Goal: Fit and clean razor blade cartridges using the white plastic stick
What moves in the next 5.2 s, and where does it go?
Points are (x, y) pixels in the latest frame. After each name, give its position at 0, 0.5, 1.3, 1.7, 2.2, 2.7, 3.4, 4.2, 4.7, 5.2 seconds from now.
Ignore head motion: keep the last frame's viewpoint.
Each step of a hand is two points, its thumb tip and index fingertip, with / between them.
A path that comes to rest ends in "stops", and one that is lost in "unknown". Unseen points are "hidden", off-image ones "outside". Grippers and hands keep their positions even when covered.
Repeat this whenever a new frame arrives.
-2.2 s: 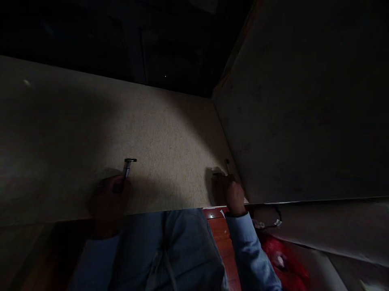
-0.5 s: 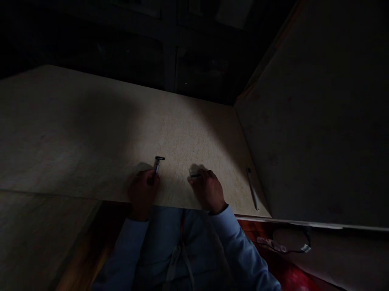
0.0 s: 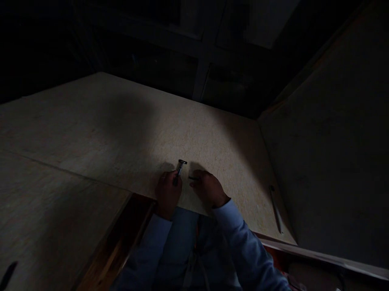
silver and black razor handle: (178, 172) (173, 172) (171, 171) (169, 171) (168, 169) (168, 169) (169, 171) (168, 171) stops
black razor cartridge with teal strip: (183, 162) (176, 161) (173, 161) stops
clear plastic case with spare cartridge: (193, 177) (186, 172) (178, 171) stops
white plastic brush stick: (277, 209) (277, 209) (277, 209) (277, 209) (275, 195) (253, 192) (186, 173) (179, 178) stops
left hand: (178, 176)/(178, 173) (173, 176)/(176, 174) (168, 177)/(173, 172) (168, 176)/(171, 172) (170, 175)/(170, 171) (170, 175)/(169, 172) (170, 177)/(173, 173) (165, 178)/(170, 171) (162, 177)/(166, 171) (173, 178)/(168, 174)
right hand: (193, 183)/(193, 179) (184, 176)/(189, 175) (177, 178)/(180, 172) (197, 187)/(197, 176) (275, 206)/(271, 202) (248, 195)/(244, 195) (188, 172)/(185, 175) (183, 176)/(177, 178) (191, 186)/(183, 183) (201, 195)/(192, 193)

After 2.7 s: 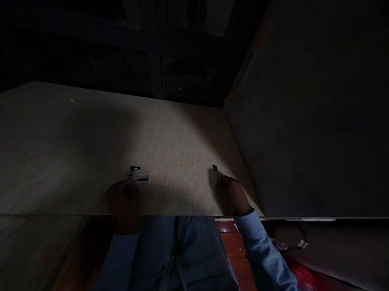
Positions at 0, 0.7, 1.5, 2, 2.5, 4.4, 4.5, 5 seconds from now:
white plastic brush stick: (222, 179) (152, 178) (145, 185) stops
left hand: (133, 185)/(133, 182) (134, 187)/(137, 183) (129, 190)/(134, 180) (125, 189)/(129, 181) (135, 188)/(130, 185) (135, 189)/(129, 185) (130, 189)/(127, 185) (120, 188)/(123, 183)
right hand: (221, 184)/(218, 184) (157, 176)/(154, 180) (151, 182)/(144, 186) (157, 191)/(148, 191) (166, 198)/(157, 198) (202, 185)/(199, 183) stops

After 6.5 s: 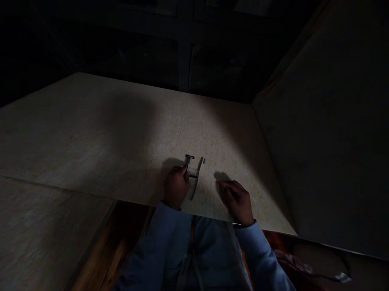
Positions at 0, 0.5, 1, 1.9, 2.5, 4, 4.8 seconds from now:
silver and black razor handle: (186, 167) (188, 167) (187, 168) (187, 169) (186, 167) (183, 164) (204, 187)
black razor cartridge with teal strip: (190, 156) (193, 156) (193, 156) (194, 157) (194, 157) (189, 151) (209, 167)
clear plastic case with spare cartridge: (193, 175) (193, 175) (193, 175) (193, 175) (193, 175) (199, 167) (200, 168)
white plastic brush stick: (198, 178) (198, 178) (210, 179) (215, 183) (209, 179) stops
left hand: (186, 174)/(188, 168) (188, 173)/(188, 167) (187, 175)/(185, 168) (186, 173)/(186, 168) (186, 172)/(186, 168) (183, 170)/(180, 166) (206, 192)/(203, 179)
right hand: (224, 187)/(219, 185) (212, 196)/(209, 183) (210, 198)/(207, 189) (216, 194)/(214, 188) (213, 189)/(208, 191) (202, 171)/(201, 164) (215, 182)/(213, 172)

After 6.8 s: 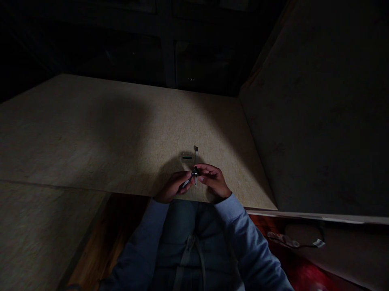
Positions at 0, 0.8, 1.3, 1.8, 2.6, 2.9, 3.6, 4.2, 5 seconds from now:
silver and black razor handle: (187, 182) (186, 182) (185, 178) (187, 178) (178, 171) (176, 171) (173, 164) stops
black razor cartridge with teal strip: (196, 172) (198, 173) (199, 170) (205, 167) (213, 167) (210, 168) (209, 168) (206, 173) (188, 167)
left hand: (191, 172)/(193, 183) (191, 172)/(190, 184) (187, 170)/(190, 178) (187, 171)/(193, 173) (178, 164)/(178, 164) (175, 164)/(175, 162) (199, 174)/(198, 160) (205, 175)/(209, 171) (191, 171)/(189, 161)
right hand: (197, 178)/(194, 167) (199, 179)/(194, 167) (199, 177)/(196, 165) (205, 172)/(202, 162) (213, 172)/(211, 163) (209, 174)/(207, 164) (208, 174)/(206, 165) (206, 178)/(203, 170) (198, 175)/(199, 175)

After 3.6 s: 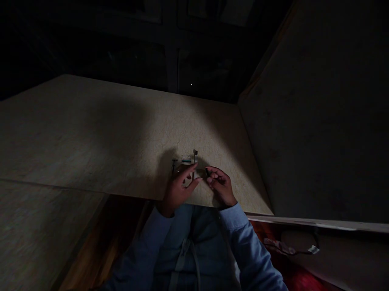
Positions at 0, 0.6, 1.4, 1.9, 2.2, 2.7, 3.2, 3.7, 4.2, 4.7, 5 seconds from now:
black razor cartridge with teal strip: (207, 172) (205, 177) (187, 171) (190, 172) stops
white plastic brush stick: (194, 165) (194, 165) (197, 167) (207, 165) (216, 162) (212, 163) (199, 183) (202, 183) (202, 183) (199, 186) (198, 185)
left hand: (198, 177)/(197, 164) (203, 179)/(207, 175) (190, 175)/(188, 164) (190, 173)/(190, 167) (186, 170)/(191, 168) (186, 172)/(190, 168) (186, 173)/(189, 168) (188, 174)/(189, 167) stops
right hand: (206, 178)/(205, 169) (205, 182)/(201, 174) (197, 179)/(198, 179) unknown

